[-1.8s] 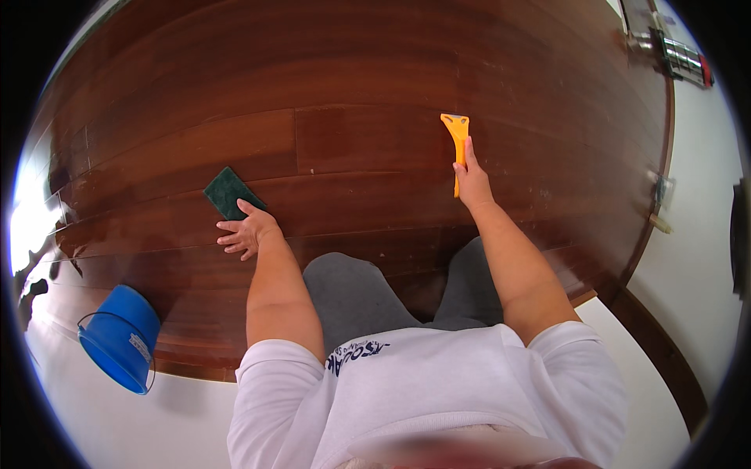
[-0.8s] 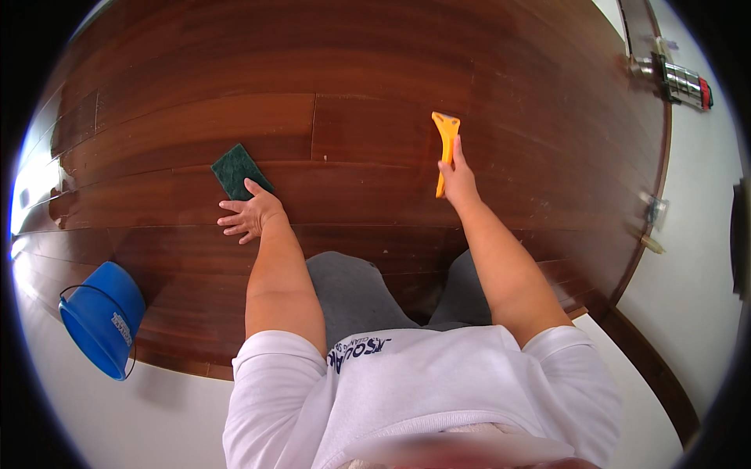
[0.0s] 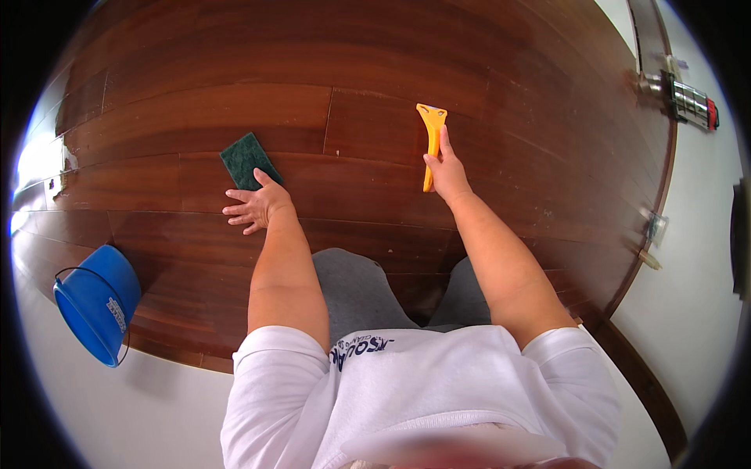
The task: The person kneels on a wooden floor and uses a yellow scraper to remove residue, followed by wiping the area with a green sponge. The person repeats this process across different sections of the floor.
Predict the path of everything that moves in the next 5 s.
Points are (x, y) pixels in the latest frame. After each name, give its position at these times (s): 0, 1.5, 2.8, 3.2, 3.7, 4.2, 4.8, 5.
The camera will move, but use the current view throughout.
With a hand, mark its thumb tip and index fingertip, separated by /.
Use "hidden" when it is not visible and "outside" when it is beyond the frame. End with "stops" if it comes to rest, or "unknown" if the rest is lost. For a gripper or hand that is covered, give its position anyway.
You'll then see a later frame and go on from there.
yellow scraper: (433, 135) (408, 155) (359, 128) (360, 117) (402, 163) (395, 147) (390, 156) (378, 164)
right hand: (426, 163)/(443, 136) (401, 176)/(420, 142) (349, 156)/(369, 120) (349, 145)/(371, 110) (416, 187)/(407, 154) (414, 161)/(393, 140) (403, 173)/(391, 149) (380, 177)/(376, 156)

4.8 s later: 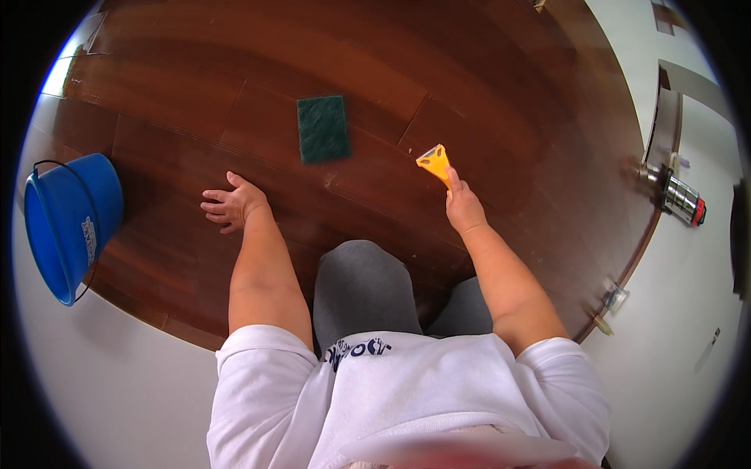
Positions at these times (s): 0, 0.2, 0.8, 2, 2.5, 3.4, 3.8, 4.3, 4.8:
yellow scraper: (441, 170) (432, 173) (430, 175) (437, 175) (439, 162) (424, 151) (425, 151) (427, 142) (420, 141)
right hand: (447, 189)/(445, 165) (429, 185)/(433, 166) (419, 180)/(422, 162) (430, 187)/(431, 168) (428, 172)/(423, 155) (425, 168)/(419, 152) (426, 166)/(422, 143) (432, 155)/(429, 127) (429, 154)/(424, 127)

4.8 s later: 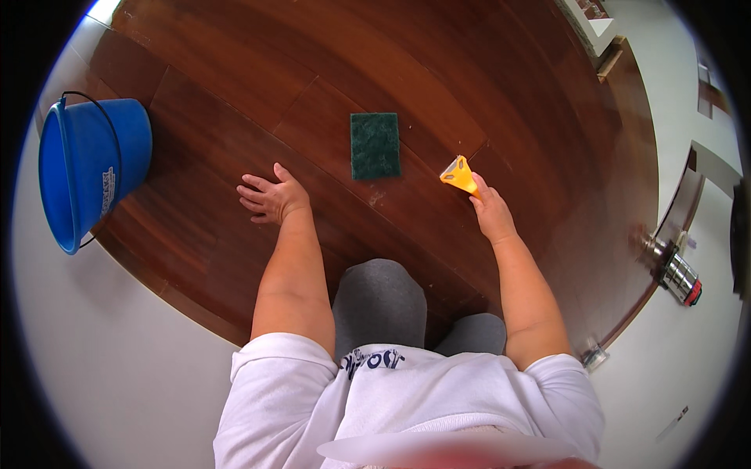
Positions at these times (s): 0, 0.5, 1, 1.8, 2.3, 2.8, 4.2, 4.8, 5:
yellow scraper: (465, 181) (354, 77) (470, 179) (377, 51) (452, 102) (379, 105) (498, 202) stops
green sponge: (375, 145) (375, 145) (375, 145) (375, 145) (375, 145) (375, 145) (258, 95) (457, 252) (386, 190)
left hand: (277, 166)/(243, 178) (282, 168)/(248, 178) (281, 169)/(246, 179) (281, 169)/(246, 180) (282, 169)/(247, 179) (281, 168)/(246, 179) (289, 105)/(268, 85) (471, 292)/(476, 253) (422, 231)/(408, 187)
right hand: (469, 195)/(472, 169) (371, 93)/(369, 68) (472, 197)/(480, 169) (399, 70)/(392, 44) (468, 122)/(463, 94) (406, 126)/(407, 107) (496, 217)/(532, 191) stops

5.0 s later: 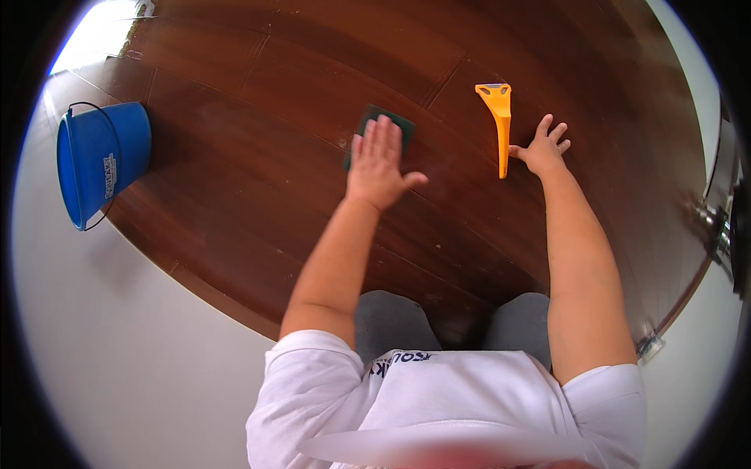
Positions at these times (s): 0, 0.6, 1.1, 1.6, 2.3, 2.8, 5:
green sponge: (380, 140) (432, 144) (319, 108) (406, 196) (213, 101) (239, 137) (169, 89)
left hand: (422, 175)/(393, 124) (466, 188)/(448, 130) (366, 128)/(324, 90) (440, 236)/(419, 184) (254, 97)/(215, 81) (285, 152)/(244, 123) (199, 63)/(170, 71)
right hand: (510, 150)/(550, 115) (508, 150)/(547, 116) (515, 148)/(549, 112) (512, 146)/(550, 112) (530, 152)/(563, 116) (533, 155)/(562, 119) (545, 159)/(575, 124)

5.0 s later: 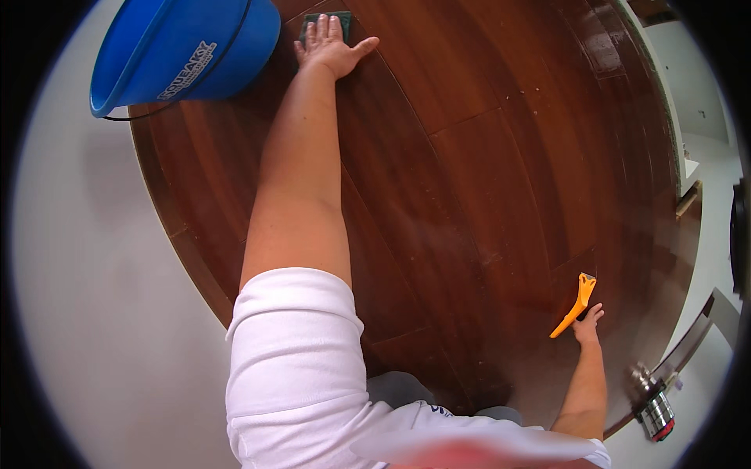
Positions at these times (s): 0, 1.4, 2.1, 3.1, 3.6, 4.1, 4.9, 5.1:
yellow scraper: (578, 305) (468, 309) (440, 274) (429, 284) (457, 263) (451, 274) (471, 325) (474, 327)
green sponge: (324, 35) (318, 252) hidden hidden (319, 251) stops
left hand: (380, 42)/(334, 15) (361, 245)/(318, 227) unknown
right hand: (567, 316)/(600, 300) (483, 312)/(488, 295) (465, 255)/(470, 246) (445, 286)/(442, 267) (476, 254)/(469, 231) (464, 258)/(449, 245) (495, 310)/(482, 297) (495, 314)/(482, 301)

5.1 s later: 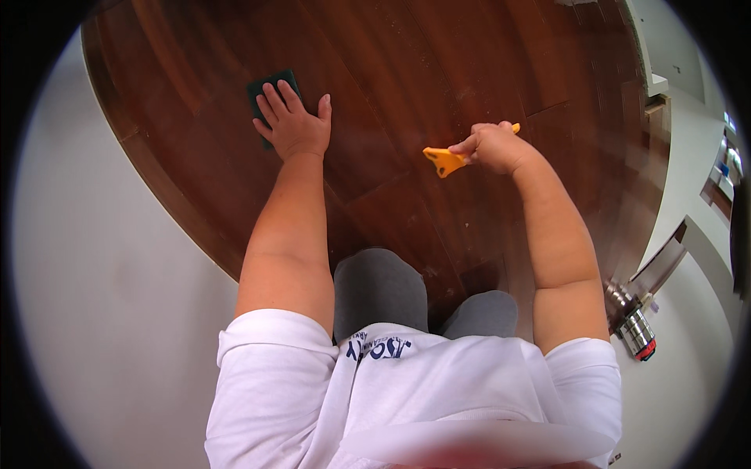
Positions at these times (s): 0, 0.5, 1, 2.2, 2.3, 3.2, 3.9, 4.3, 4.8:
yellow scraper: (455, 158) (471, 177) (445, 189) (447, 109) (473, 141) (478, 84) (496, 131) (492, 113) (513, 99)
right hand: (474, 161)/(458, 149) (478, 183)/(469, 172) (470, 193)/(459, 178) (462, 123)/(460, 108) (485, 153)/(483, 137) (476, 111)/(478, 89) (491, 145)/(491, 125) (488, 129)/(485, 111) (520, 101)/(516, 90)

